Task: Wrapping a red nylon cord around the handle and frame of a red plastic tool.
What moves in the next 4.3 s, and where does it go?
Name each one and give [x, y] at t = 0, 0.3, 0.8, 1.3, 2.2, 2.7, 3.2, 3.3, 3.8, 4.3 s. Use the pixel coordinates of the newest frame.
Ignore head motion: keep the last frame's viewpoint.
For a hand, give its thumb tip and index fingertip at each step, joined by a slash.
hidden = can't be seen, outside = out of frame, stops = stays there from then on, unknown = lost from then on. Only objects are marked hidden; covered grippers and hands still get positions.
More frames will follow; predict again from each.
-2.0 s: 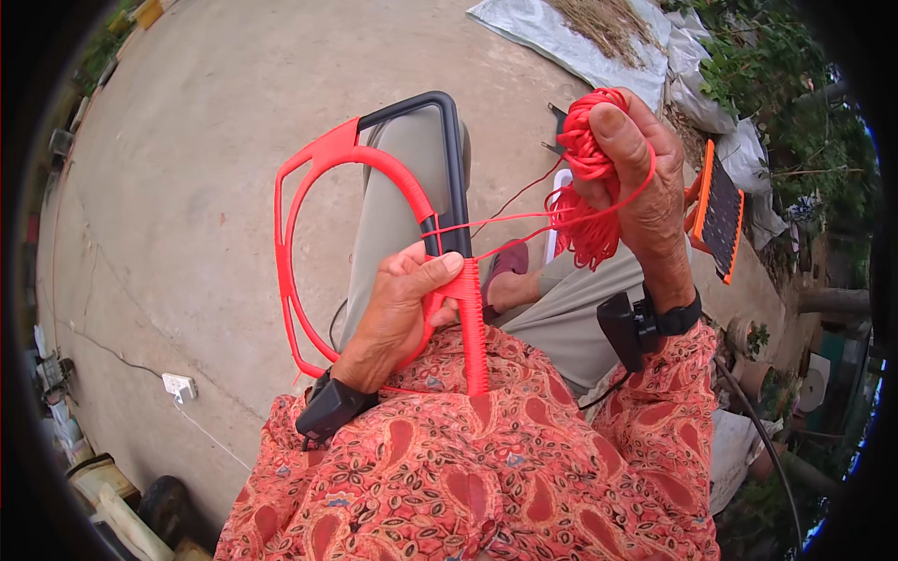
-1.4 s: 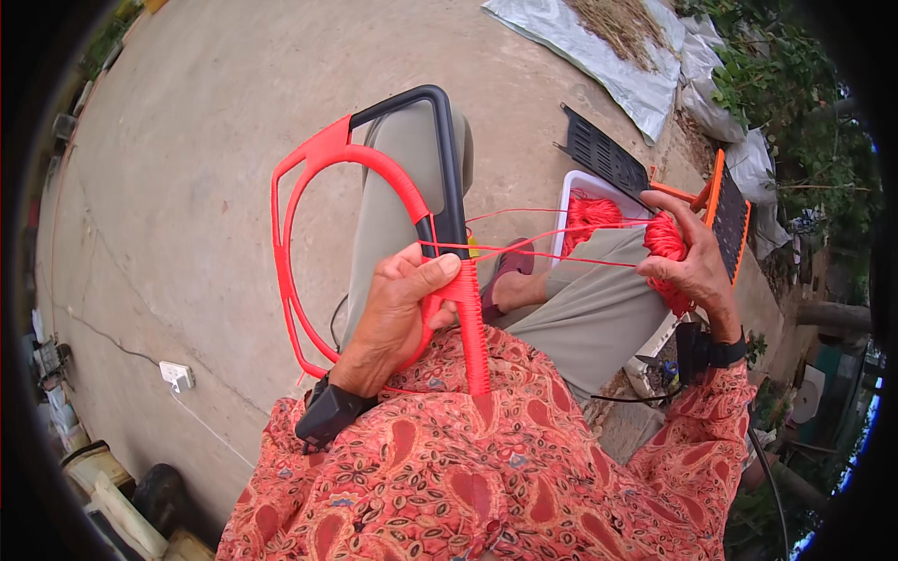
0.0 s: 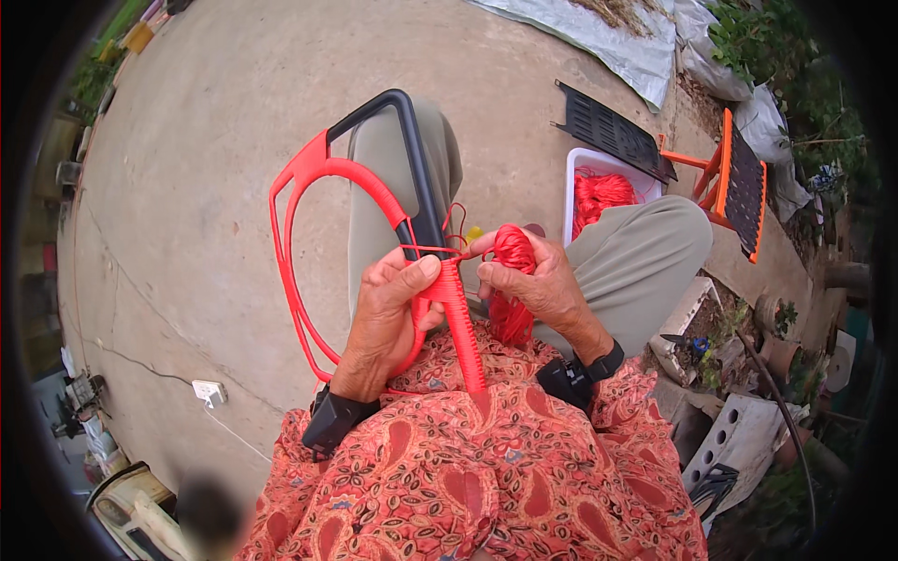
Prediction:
red and black plastic frame: [382, 194] [384, 192] [384, 193] [379, 189] [381, 187] [314, 159] [349, 164] [352, 163] [380, 132] [348, 160]
red nylon cord bundle: [512, 278] [497, 275] [512, 265] [510, 295] [518, 253] [393, 191] [358, 240] [357, 242] [422, 228] [402, 217]
left hand: [430, 257]/[442, 249] [434, 250]/[444, 246] [434, 255]/[449, 243] [431, 254]/[445, 245] [434, 255]/[443, 254] [428, 255]/[436, 235] [436, 255]/[443, 225] [450, 271]/[460, 252] [508, 295]/[521, 281] [454, 256]/[461, 242]
right hand: [481, 270]/[477, 256] [465, 263]/[463, 247] [481, 250]/[478, 246] [473, 296]/[470, 294] [551, 225]/[496, 208] [295, 276]/[280, 201] [387, 250]/[359, 225] [393, 247]/[367, 229] [421, 219]/[419, 209] [391, 223]/[361, 218]

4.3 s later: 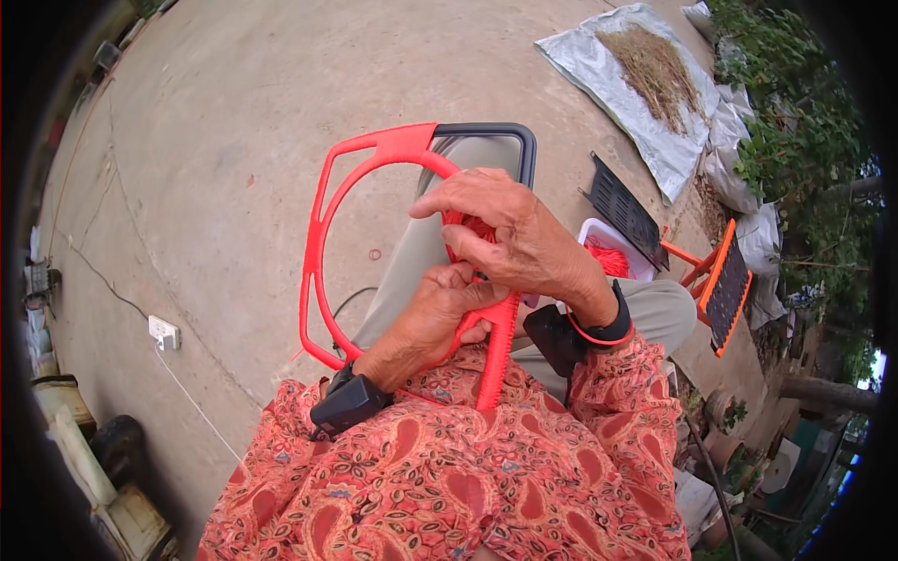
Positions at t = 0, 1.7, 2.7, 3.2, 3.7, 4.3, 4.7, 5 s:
red and black plastic frame: [432, 163] [442, 189] [466, 191] [447, 167] [429, 138] [398, 150] [460, 213] [441, 216]
red nylon cord bundle: [474, 231] [448, 248] [682, 203] [440, 240] [509, 155] [440, 159] [433, 202] [413, 198]
left hand: [500, 280]/[505, 270] [475, 287]/[485, 278] [501, 291]/[505, 283] [510, 297]/[504, 276] [515, 295]/[514, 279] [488, 268]/[489, 263] [490, 281]/[494, 275] [471, 276]/[477, 267]
right hand: [462, 233]/[437, 219] [491, 279]/[504, 259] [698, 196]/[707, 185] [463, 263]/[472, 240] [455, 232]/[460, 225] [435, 245]/[417, 230] [505, 256]/[507, 243] [652, 327]/[639, 312]

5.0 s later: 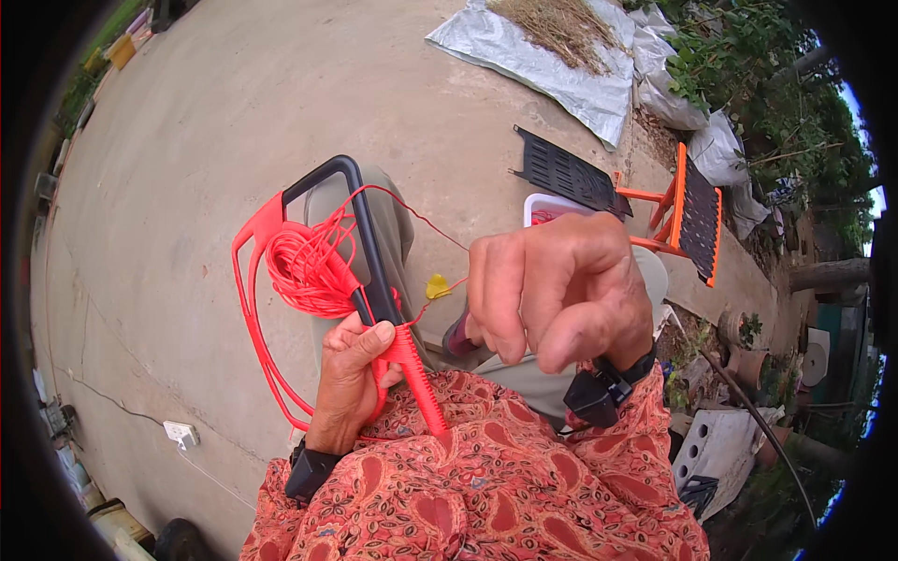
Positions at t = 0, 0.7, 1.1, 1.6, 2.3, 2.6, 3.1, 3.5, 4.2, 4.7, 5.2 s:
red and black plastic frame: [344, 273] [360, 266] [382, 263] [415, 262] [491, 320] [416, 251] [411, 285] [362, 276] [332, 282] [318, 275] [306, 262]
red nylon cord bundle: [312, 266] [323, 243] [354, 240] [399, 244] [488, 310] [402, 235] [388, 256] [323, 254] [292, 276] [285, 277] [283, 270]
left hand: [389, 322]/[397, 308] [361, 272]/[365, 272] [378, 267]/[389, 266] [405, 273]/[418, 272] [493, 331]/[502, 326] [419, 255]/[425, 254] [413, 292]/[418, 288] [371, 297]/[385, 289] [360, 311]/[372, 311] [354, 316]/[371, 311] [350, 321]/[372, 304]
right hand: [539, 370]/[532, 346] [562, 411]/[508, 374] [696, 470]/[685, 435] [674, 551]/[673, 525] outside [613, 475]/[621, 474] [635, 433]/[621, 439] [601, 337]/[585, 356] [552, 314]/[542, 320] [629, 258]/[623, 275] [378, 300]/[358, 272]

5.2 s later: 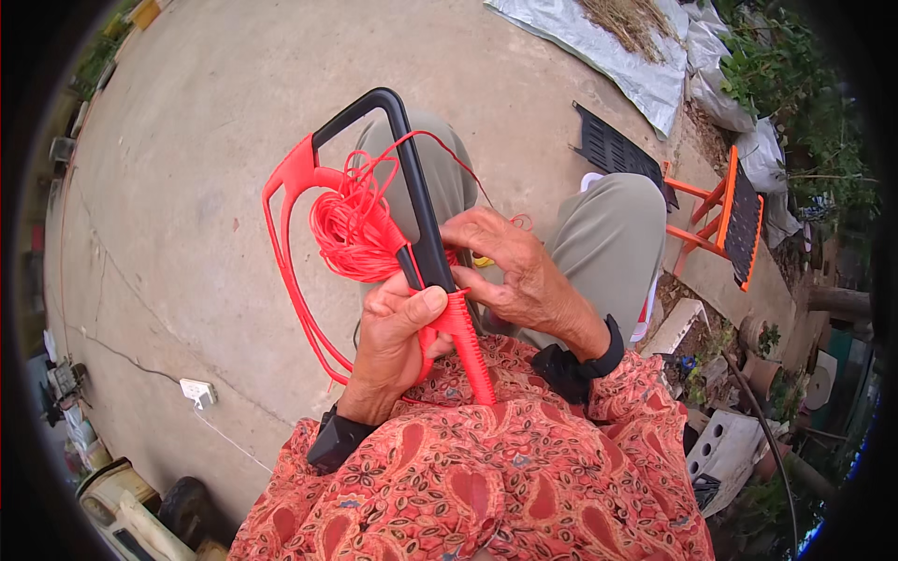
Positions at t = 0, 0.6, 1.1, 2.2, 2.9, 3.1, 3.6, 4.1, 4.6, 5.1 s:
red and black plastic frame: [386, 224] [358, 226] [379, 201] [397, 220] [378, 224] [363, 231] [369, 228] [368, 228] [359, 228] [346, 231]
red nylon cord bundle: [358, 231] [479, 224] [470, 215] [614, 303] [528, 280] [507, 271] [485, 264] [470, 264] [575, 240] [665, 211]
left hand: [435, 290]/[454, 272] [425, 289]/[438, 278] [452, 286]/[462, 274] [449, 282]/[461, 268] [427, 280]/[435, 267] [408, 284]/[418, 268] [415, 286]/[423, 274] [418, 286]/[423, 271] [409, 285]/[415, 272] [403, 289]/[411, 272]
right hand: [457, 269]/[442, 238] [534, 239]/[528, 221] [474, 252]/[475, 182] [589, 301]/[584, 277] [505, 276]/[502, 266] [483, 268]/[481, 254] [464, 275]/[463, 261] [449, 279]/[454, 266] [549, 232]/[557, 233] [646, 199]/[648, 200]

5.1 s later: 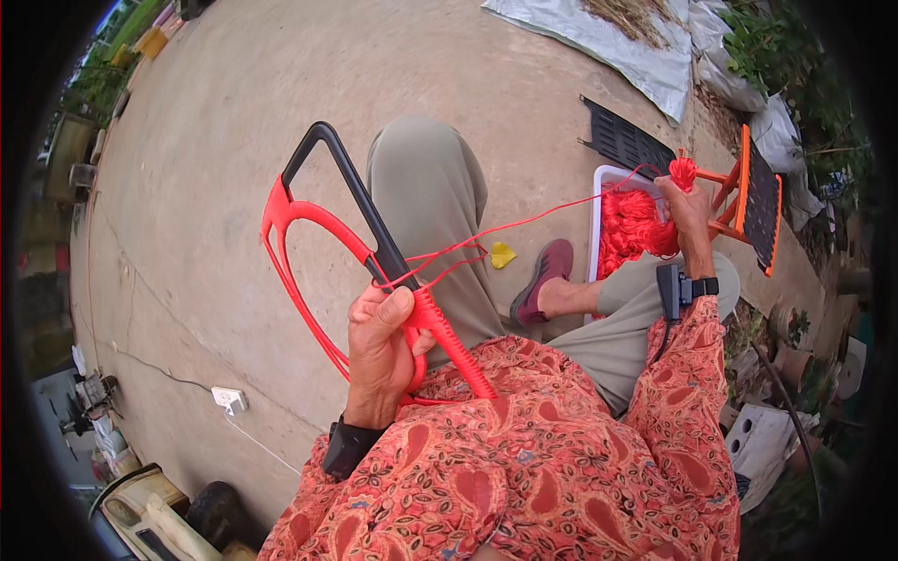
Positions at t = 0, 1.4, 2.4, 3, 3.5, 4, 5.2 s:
red and black plastic frame: [345, 234] [342, 243] [350, 230] [379, 215] [393, 208] [404, 201] [425, 220]
red nylon cord bundle: [678, 196] [700, 189] [557, 259] [643, 290] [532, 278] [545, 295] [531, 272]
left hand: [402, 287]/[412, 271] [398, 298]/[409, 279] [410, 286]/[423, 273] [441, 278]/[447, 275] [459, 275]/[467, 263] [438, 266]/[454, 279] [445, 282]/[469, 298]
right hand: [658, 185]/[660, 186] [684, 163]/[684, 163] [530, 260]/[549, 270] [640, 294]/[648, 293] [493, 281]/[502, 293] [500, 310]/[526, 319] [494, 277]/[516, 292]

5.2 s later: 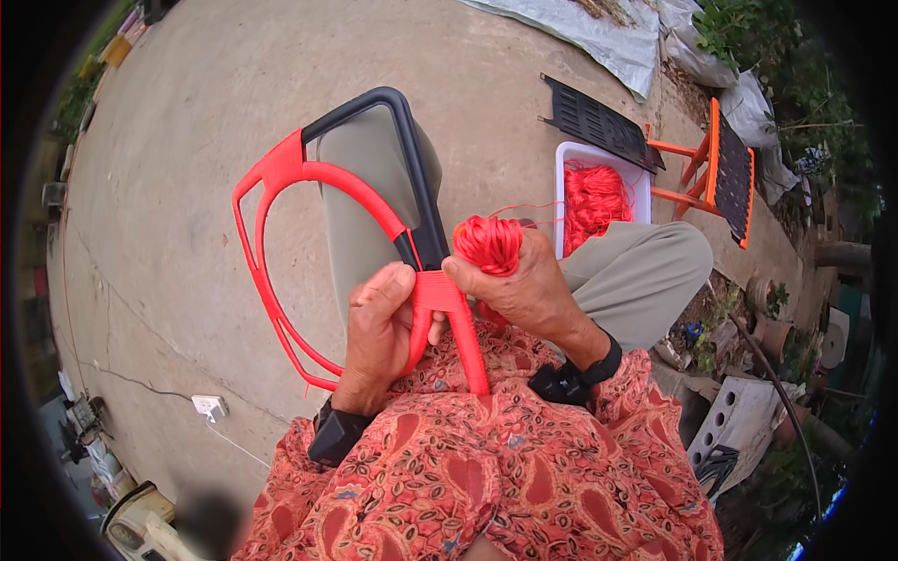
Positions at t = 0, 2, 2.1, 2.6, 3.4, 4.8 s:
red and black plastic frame: [376, 205] [360, 200] [359, 200] [343, 201] [340, 208] [343, 177]
red nylon cord bundle: [488, 252] [538, 300] [549, 285] [371, 239] [389, 236] [288, 297]
left hand: [400, 268]/[426, 284] [425, 265]/[429, 250] [425, 264]/[428, 251] [423, 283]/[429, 268] [403, 261]/[411, 249] [391, 255]/[398, 246]
right hand: [449, 259]/[474, 274] [533, 308]/[517, 283] [539, 301]/[524, 273] [411, 246]/[389, 210] [463, 265]/[451, 251] [282, 286]/[283, 268]

